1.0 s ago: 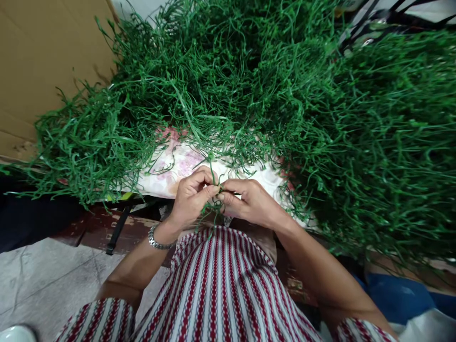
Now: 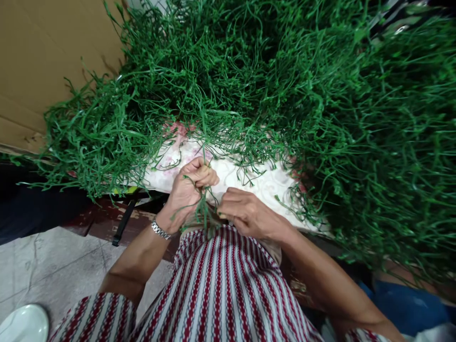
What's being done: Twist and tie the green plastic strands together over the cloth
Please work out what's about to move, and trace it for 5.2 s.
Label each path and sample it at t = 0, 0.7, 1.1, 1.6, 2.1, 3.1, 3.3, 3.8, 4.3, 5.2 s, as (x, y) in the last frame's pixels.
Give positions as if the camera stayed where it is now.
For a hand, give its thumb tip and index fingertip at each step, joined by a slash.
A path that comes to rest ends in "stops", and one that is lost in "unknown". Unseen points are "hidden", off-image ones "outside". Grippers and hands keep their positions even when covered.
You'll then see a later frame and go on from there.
long green plastic sprig: (204, 193) (220, 187) (221, 201) (224, 195) (228, 193) (225, 213) (225, 194) (216, 195) (200, 174) (223, 190)
left hand: (216, 167)/(205, 177) (227, 182)/(224, 175) (227, 195)/(223, 189) (218, 196)/(220, 194) (222, 195)/(225, 194) (226, 219)/(213, 221) (223, 207)/(213, 209) (226, 191)/(214, 196) (212, 146)/(201, 154) (206, 155)/(202, 167)
right hand: (227, 206)/(227, 217) (226, 196)/(225, 197) (224, 198)/(225, 201) (225, 194)/(228, 200) (228, 195)/(228, 196) (229, 223)/(234, 232) (232, 201)/(231, 210) (213, 206)/(218, 212) (226, 197)/(226, 202) (219, 198)/(220, 206)

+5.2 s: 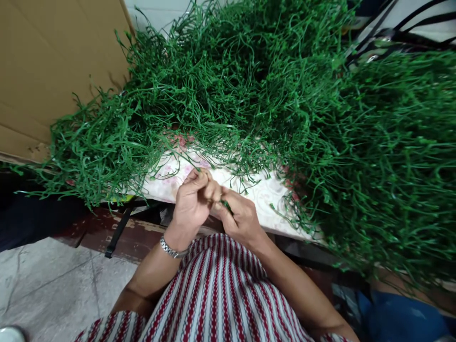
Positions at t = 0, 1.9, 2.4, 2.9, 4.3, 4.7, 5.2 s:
branched green plastic sprig: hidden hidden (232, 194) (226, 193) (260, 200) (241, 188) (237, 203)
left hand: (204, 165)/(200, 177) (213, 164)/(221, 165) (220, 193)/(234, 186) (202, 159)/(198, 151) (213, 159)/(218, 155) (233, 195)/(245, 173) (209, 196)/(217, 194)
right hand: (216, 206)/(217, 214) (358, 159)/(356, 145) (239, 196)/(236, 192) (252, 201)/(244, 193) (292, 192)/(284, 195) (245, 192)/(236, 183) (271, 205)/(260, 182)

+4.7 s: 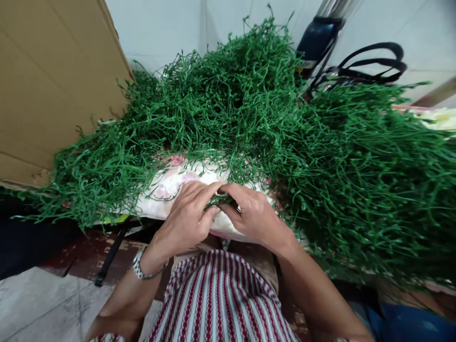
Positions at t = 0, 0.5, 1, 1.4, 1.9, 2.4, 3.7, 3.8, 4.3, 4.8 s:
branched green plastic sprig: (221, 200) (220, 215) (223, 214) (226, 212) (233, 209) (235, 214) (234, 219) (232, 216) (230, 222) (229, 222)
left hand: (214, 208)/(223, 187) (195, 211)/(202, 208) (196, 212)/(203, 208) (205, 228)/(217, 205) (228, 209)/(234, 214) (232, 214)/(238, 218) (233, 214)/(234, 219) (232, 211)/(234, 216) (229, 219)/(232, 221) (230, 224)/(236, 221)
right hand: (225, 204)/(217, 197) (247, 215)/(238, 194) (249, 216)/(245, 207) (257, 210)/(254, 211) (241, 217)/(238, 206) (241, 216)/(237, 212) (255, 210)/(246, 209) (235, 215)/(232, 206) (228, 225)/(228, 221) (232, 225)/(229, 225)

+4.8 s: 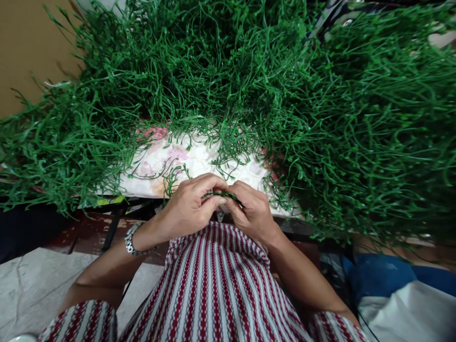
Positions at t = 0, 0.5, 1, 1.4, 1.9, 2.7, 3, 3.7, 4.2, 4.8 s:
branched green plastic sprig: (219, 195) (218, 213) (220, 193) (210, 193) (188, 192) (205, 188) (206, 188) (217, 187) (223, 213) (217, 200)
small bundle of green plastic strands: hidden hidden (229, 185) (231, 184) (234, 200) (226, 187) (222, 190) (225, 192) (236, 217) (241, 192)
left hand: (221, 196)/(228, 193) (223, 210)/(209, 218) (224, 190)/(216, 200) (224, 175)/(219, 186) (212, 152)/(203, 162) (209, 173)/(206, 150) (205, 188)/(206, 190) (213, 190)/(215, 192) (209, 212)/(210, 225) (230, 189)/(224, 193)
right hand: (224, 197)/(221, 197) (223, 210)/(235, 220) (229, 185)/(224, 190) (217, 187)/(220, 175) (225, 199)/(224, 206) (212, 191)/(212, 180) (214, 193)/(209, 181) (225, 190)/(221, 191) (234, 213)/(233, 221) (229, 191)/(228, 197)

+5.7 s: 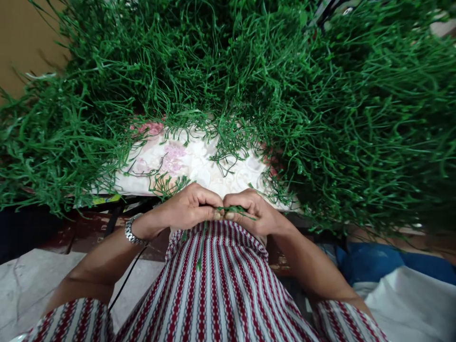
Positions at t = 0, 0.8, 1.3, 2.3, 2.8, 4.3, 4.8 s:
branched green plastic sprig: (217, 214) (216, 187) (216, 190) (219, 190) (218, 187) (211, 203) (204, 193)
small bundle of green plastic strands: (237, 211) (232, 188) (234, 191) (238, 193) (239, 190) (235, 205) (244, 186)
left hand: (223, 214)/(215, 225) (227, 180)/(227, 182) (226, 182)/(221, 185) (227, 193)/(221, 196) (221, 193)/(220, 191) (225, 216)/(209, 221) (225, 190)/(215, 200)
right hand: (225, 214)/(234, 221) (212, 195)/(216, 189) (215, 197)/(218, 194) (223, 198)/(224, 200) (226, 192)/(227, 194) (222, 212)/(225, 219) (232, 189)/(228, 194)

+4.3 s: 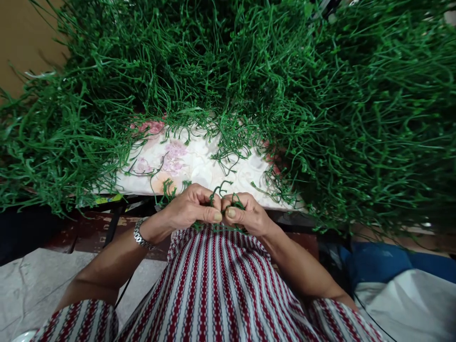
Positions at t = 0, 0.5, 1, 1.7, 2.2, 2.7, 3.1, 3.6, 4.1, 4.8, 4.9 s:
branched green plastic sprig: (213, 202) (206, 192) (209, 184) (189, 168) (197, 168) (219, 164) (220, 171) (215, 166) (213, 174) (204, 182) (204, 184)
small bundle of green plastic strands: (237, 204) (246, 185) (232, 186) hidden hidden hidden hidden hidden hidden hidden hidden
left hand: (227, 215)/(211, 221) (227, 189)/(216, 200) (226, 170)/(219, 181) (206, 145)/(198, 157) (211, 149)/(204, 160) (220, 137)/(220, 129) (215, 184)/(216, 185) (199, 180)/(209, 177) (205, 181)/(211, 177) (207, 183)/(205, 184) (207, 182)/(206, 185)
right hand: (224, 211)/(227, 219) (234, 188)/(230, 194) (215, 187)/(218, 189) (450, 118)/(454, 101) outside (216, 165)/(213, 170) (216, 155)/(216, 158) (222, 155)/(207, 153) (216, 169)/(211, 169) (215, 175)/(205, 172) (212, 179)/(202, 172)

